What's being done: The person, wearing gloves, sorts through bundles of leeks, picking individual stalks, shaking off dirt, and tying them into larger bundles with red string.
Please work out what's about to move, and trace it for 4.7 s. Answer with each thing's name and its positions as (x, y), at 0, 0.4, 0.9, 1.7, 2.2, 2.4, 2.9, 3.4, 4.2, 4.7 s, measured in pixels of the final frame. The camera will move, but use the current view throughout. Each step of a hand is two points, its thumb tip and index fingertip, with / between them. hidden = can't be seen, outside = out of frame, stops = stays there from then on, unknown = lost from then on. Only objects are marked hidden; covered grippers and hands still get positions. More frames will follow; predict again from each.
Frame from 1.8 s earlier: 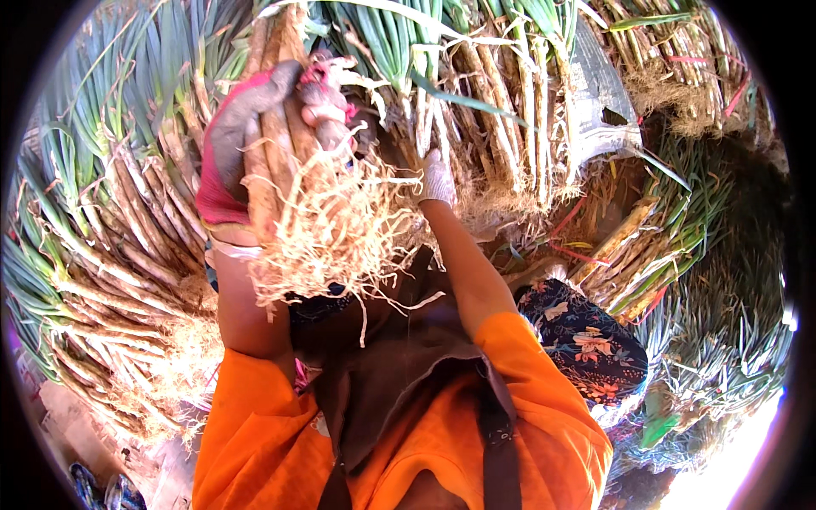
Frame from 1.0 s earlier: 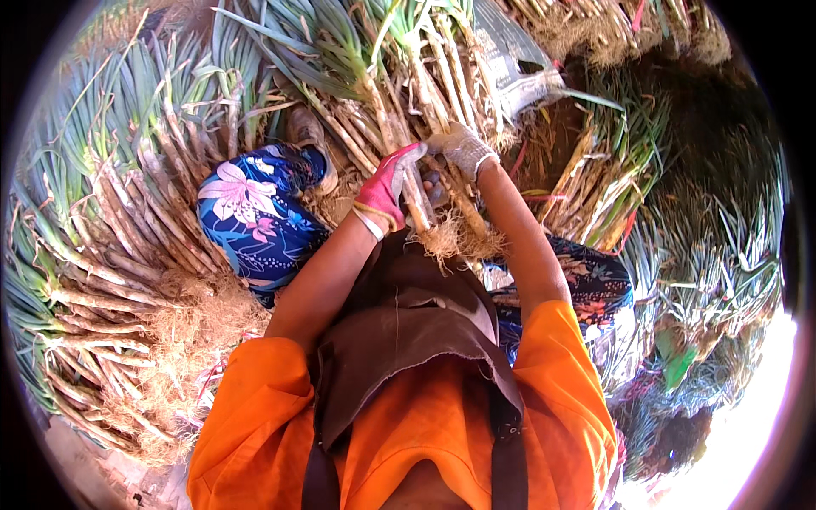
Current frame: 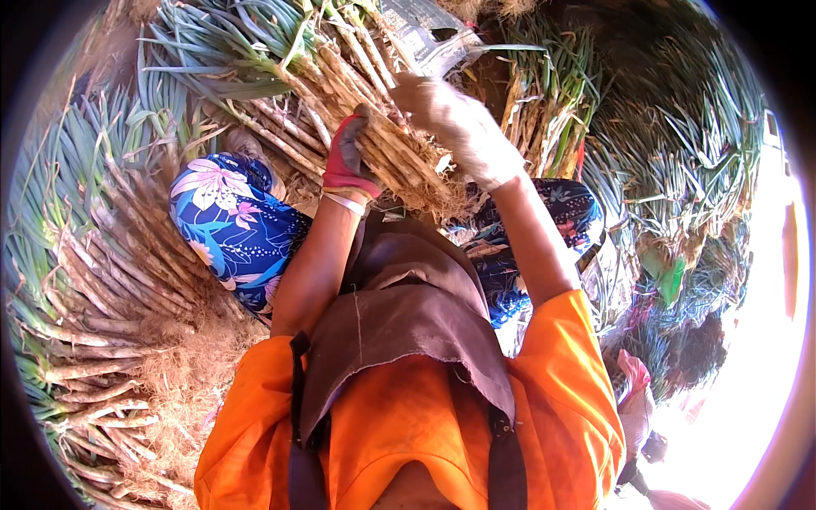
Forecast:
thick bunch of leeks: (338, 89) (363, 48) (369, 49) outside (532, 117) (530, 109) (534, 101) stops
left hand: (357, 115)/(381, 106) (336, 126)/(363, 115) (390, 136)/(394, 130) unknown
right hand: (423, 105)/(403, 86) (371, 148)/(379, 140) (390, 182)/(410, 136) (565, 185)/(615, 134) (500, 172)/(524, 163) (501, 168)/(527, 159) (503, 174)/(521, 161) (361, 117)/(365, 105) (350, 106)/(346, 100) (331, 141)/(330, 130)

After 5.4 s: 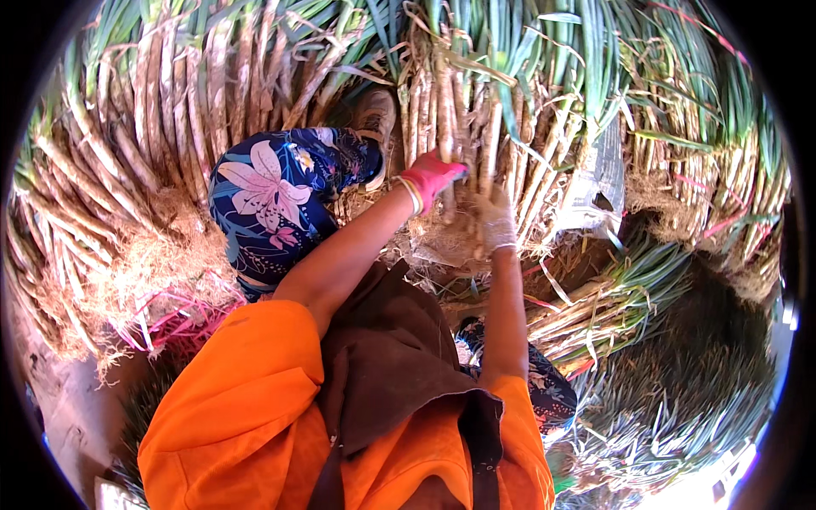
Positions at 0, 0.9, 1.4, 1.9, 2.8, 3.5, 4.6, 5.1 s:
bunch of leeks: (469, 115) (452, 124) (453, 119) (484, 103) (461, 117) (450, 121) (493, 169) (517, 146)
left hand: (474, 167)/(459, 161) (406, 170)/(405, 165) (409, 162)/(413, 161) (413, 154)/(429, 152) (418, 166)/(408, 155) (433, 159)/(436, 155) (471, 176)/(501, 168) (499, 190)/(518, 198)
right hand: (471, 195)/(472, 189) (435, 186)/(444, 185) (437, 178)/(446, 173) (482, 171)/(485, 166) (460, 194)/(467, 190) (454, 188)/(450, 180) (480, 283)/(498, 231) (488, 277)/(499, 256)

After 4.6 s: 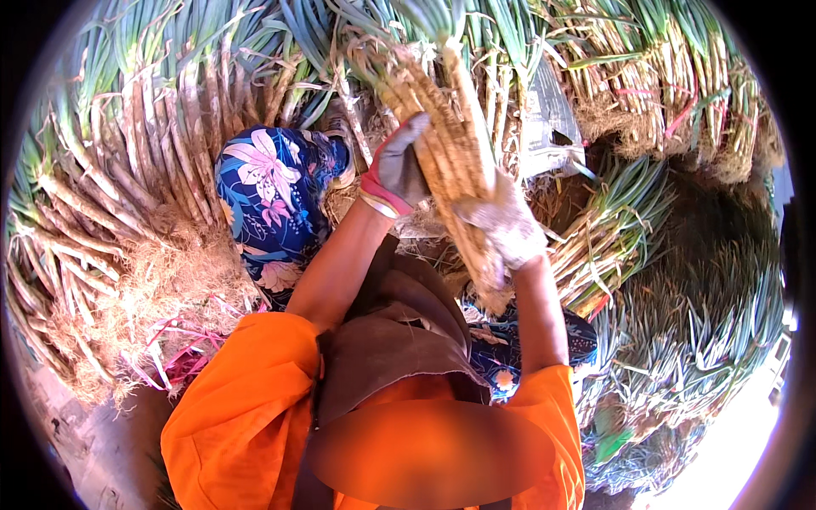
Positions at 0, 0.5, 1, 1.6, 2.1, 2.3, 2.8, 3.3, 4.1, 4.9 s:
bunch of leeks: (433, 108) (453, 93) (413, 123) (370, 142) (377, 135) (382, 126) (375, 124) (391, 142) (377, 122) (403, 194)
left hand: (417, 117)/(442, 110) (448, 130)/(467, 134) (416, 144)/(450, 151) (372, 142)/(404, 141) (394, 159)/(425, 174) (398, 159)/(419, 166) (388, 151)/(414, 166) (386, 156)/(416, 175) (386, 141)/(406, 145) (378, 138)/(415, 142)
right hand: (451, 201)/(458, 165) (464, 212)/(471, 197) (436, 220)/(471, 177) (371, 307)/(380, 275) (400, 235)/(410, 220) (391, 245)/(398, 233) (378, 241)/(391, 228) (372, 242)/(393, 229) (374, 225)/(393, 207) (423, 342)/(455, 294)

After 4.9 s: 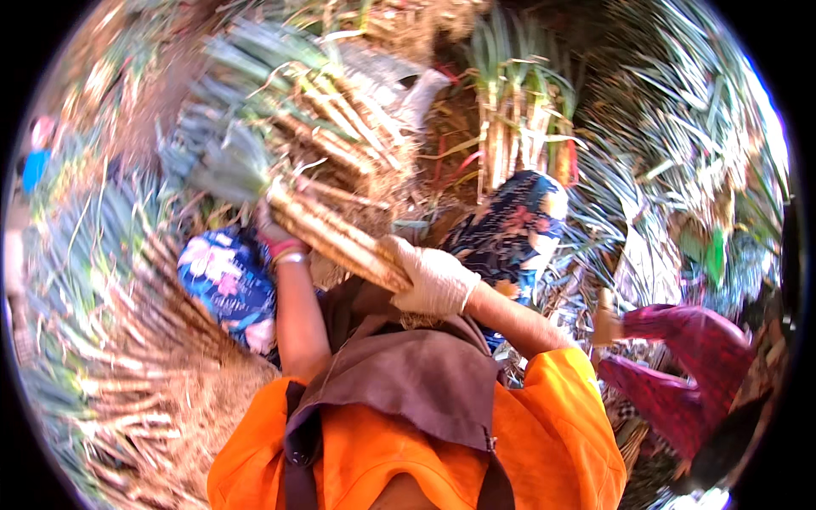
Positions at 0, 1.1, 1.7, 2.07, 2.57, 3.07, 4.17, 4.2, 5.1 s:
bunch of leeks: (300, 214) (513, 120) (492, 108) stops
small bunch of leeks: hidden hidden (301, 182) (295, 187) (300, 197) (298, 198) (308, 200) (309, 202) (223, 191)
left hand: (256, 198)/(284, 180) (250, 114)/(266, 118) (197, 93)/(216, 87) (184, 110)/(206, 104) (184, 116)/(206, 107) (196, 114)/(213, 111) (200, 116)/(218, 115) (200, 117)/(219, 115) (208, 151)/(227, 157)
right hand: (400, 296)/(390, 240) (502, 183)/(521, 165) (325, 187)/(325, 172) (330, 205)/(335, 197) (328, 223)/(328, 203) (321, 217)/(327, 222) (334, 229)/(342, 219) (334, 230)/(342, 223) (295, 202)/(297, 191)

